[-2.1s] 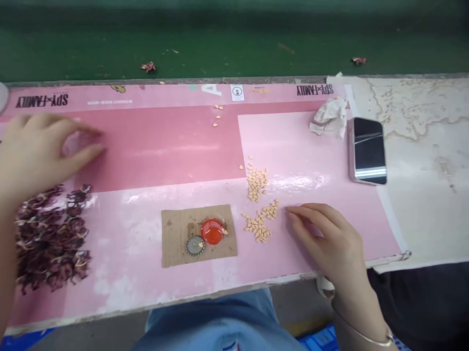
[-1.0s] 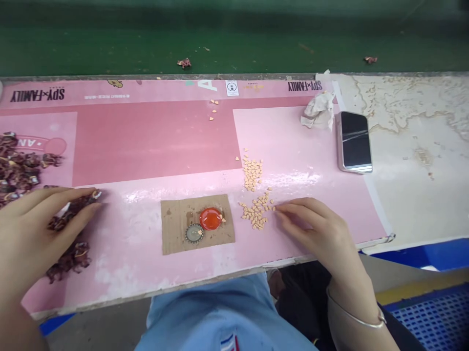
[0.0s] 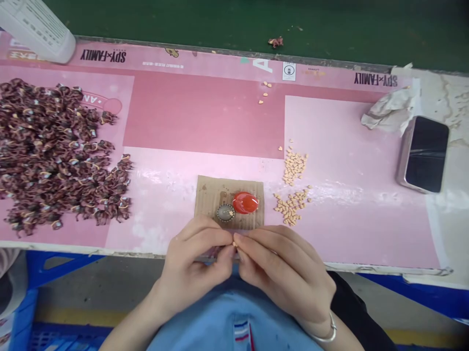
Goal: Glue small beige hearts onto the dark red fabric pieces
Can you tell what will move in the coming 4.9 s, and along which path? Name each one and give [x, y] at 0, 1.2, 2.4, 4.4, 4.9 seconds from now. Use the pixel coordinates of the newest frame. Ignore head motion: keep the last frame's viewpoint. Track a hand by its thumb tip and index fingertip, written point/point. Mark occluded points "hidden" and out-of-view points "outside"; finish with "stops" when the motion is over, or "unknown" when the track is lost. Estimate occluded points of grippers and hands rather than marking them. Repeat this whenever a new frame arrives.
dark red fabric piece: [215, 251] [219, 227] [228, 188] [333, 21] [333, 21]
small beige heart: [234, 244] [260, 205] [230, 192] hidden hidden
left hand: [226, 241]/[233, 251] [210, 228]/[221, 224] [214, 193]/[216, 202] unknown
right hand: [241, 244]/[234, 242] [266, 201]/[262, 211] [291, 218]/[279, 200] [317, 197]/[304, 198] [326, 205]/[318, 209]

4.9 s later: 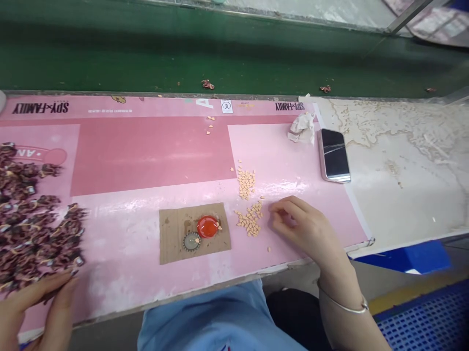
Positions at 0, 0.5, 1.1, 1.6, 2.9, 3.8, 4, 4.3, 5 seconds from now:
dark red fabric piece: hidden hidden hidden hidden [199, 270] [203, 271] [204, 272] [207, 271] [142, 87]
small beige heart: hidden hidden hidden [206, 277] [198, 271] [198, 270] [199, 269] [207, 272] hidden
right hand: [278, 213]/[273, 217] [276, 251]/[265, 248] [213, 288]/[202, 290] [213, 270]/[209, 280] [205, 261]/[200, 279] [209, 275]/[197, 273] [208, 284]/[195, 275] [250, 249]/[235, 247] [264, 214]/[260, 214]

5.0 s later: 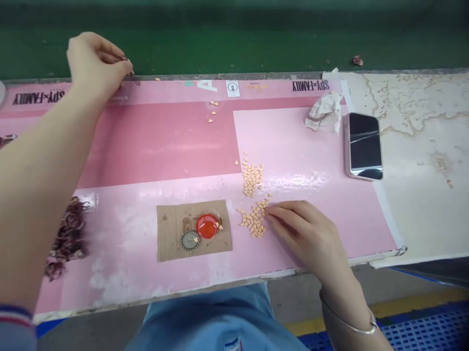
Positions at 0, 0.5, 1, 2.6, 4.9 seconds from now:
dark red fabric piece: [128, 66] [110, 66] stops
dark red fabric piece: hidden [74, 208] [80, 212] [145, 317] [120, 71]
small beige heart: hidden [271, 220] [268, 225] [192, 305] hidden
left hand: [141, 66]/[120, 65] [98, 87]/[93, 90] [73, 218]/[80, 206] [164, 299]/[189, 297] unknown
right hand: [270, 214]/[266, 213] [272, 225]/[275, 225] [270, 225]/[271, 231] [202, 279]/[190, 312] [255, 236]/[250, 255]

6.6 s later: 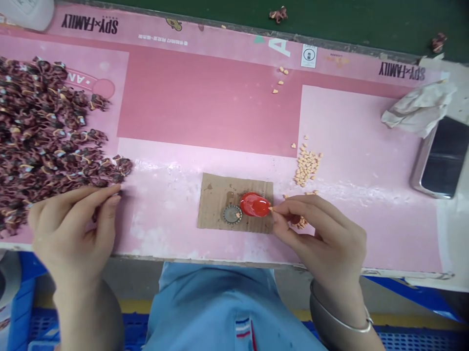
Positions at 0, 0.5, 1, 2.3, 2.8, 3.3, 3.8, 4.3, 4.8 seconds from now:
dark red fabric piece: [114, 192] [218, 264] [221, 264] outside outside stops
dark red fabric piece: hidden [115, 198] [115, 198] [115, 198] [115, 198] [115, 198] [115, 198] [115, 198] [127, 201]
small beige heart: [271, 209] [247, 270] [229, 260] hidden hidden hidden hidden hidden hidden
small beige heart: hidden hidden hidden hidden hidden [338, 216] [240, 291] [273, 225] [272, 210]
left hand: [118, 199]/[115, 185] [209, 236]/[223, 240] [225, 231]/[235, 239] outside unknown
right hand: [280, 208]/[274, 219] [259, 246]/[255, 270] [235, 254]/[228, 264] [325, 194]/[318, 197] [321, 192]/[309, 192] [334, 217]/[327, 219] [246, 278]/[235, 287] [279, 224]/[269, 232] [281, 211]/[268, 212]

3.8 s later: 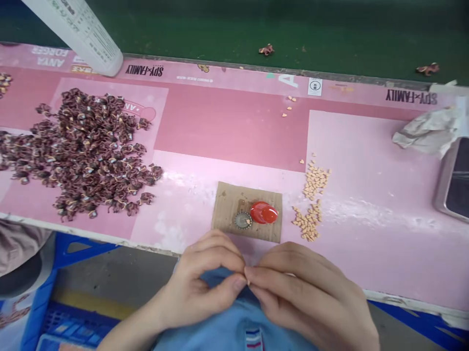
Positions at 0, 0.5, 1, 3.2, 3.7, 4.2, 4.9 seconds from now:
dark red fabric piece: [147, 198] [147, 198] [156, 199] hidden [276, 47] stops
small beige heart: [248, 282] [280, 230] [279, 217] hidden hidden hidden hidden
left hand: [249, 279]/[245, 285] [250, 272]/[237, 266] [154, 204]/[153, 192] unknown
right hand: [253, 272]/[243, 276] [286, 230]/[275, 234] [288, 219]/[276, 218] [321, 234]/[320, 232] [320, 232]/[316, 230] [297, 264]/[281, 256] [250, 262]/[236, 264]

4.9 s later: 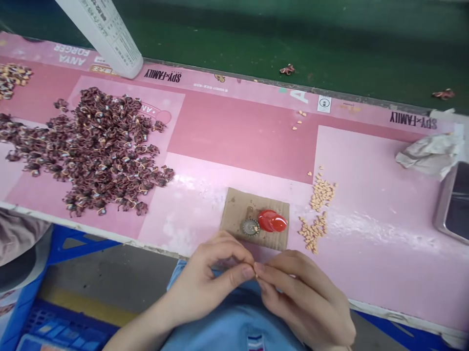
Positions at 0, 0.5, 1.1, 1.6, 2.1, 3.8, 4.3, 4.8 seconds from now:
dark red fabric piece: [166, 175] [168, 173] [185, 204] [223, 244] [246, 256] [250, 202] [249, 106] [248, 53]
small beige heart: [256, 276] [291, 229] [288, 226] [291, 246] [260, 268] hidden hidden hidden
left hand: [262, 266]/[257, 281] [164, 189]/[162, 174] [177, 209]/[181, 201] [221, 247]/[233, 230] [261, 274]/[259, 246] [263, 209]/[260, 202] unknown
right hand: [261, 269]/[248, 270] [297, 228]/[290, 228] [297, 226]/[290, 227] [298, 248]/[286, 249] [263, 274]/[249, 262] [358, 239]/[365, 244] [340, 234]/[349, 237] [335, 230]/[335, 235]

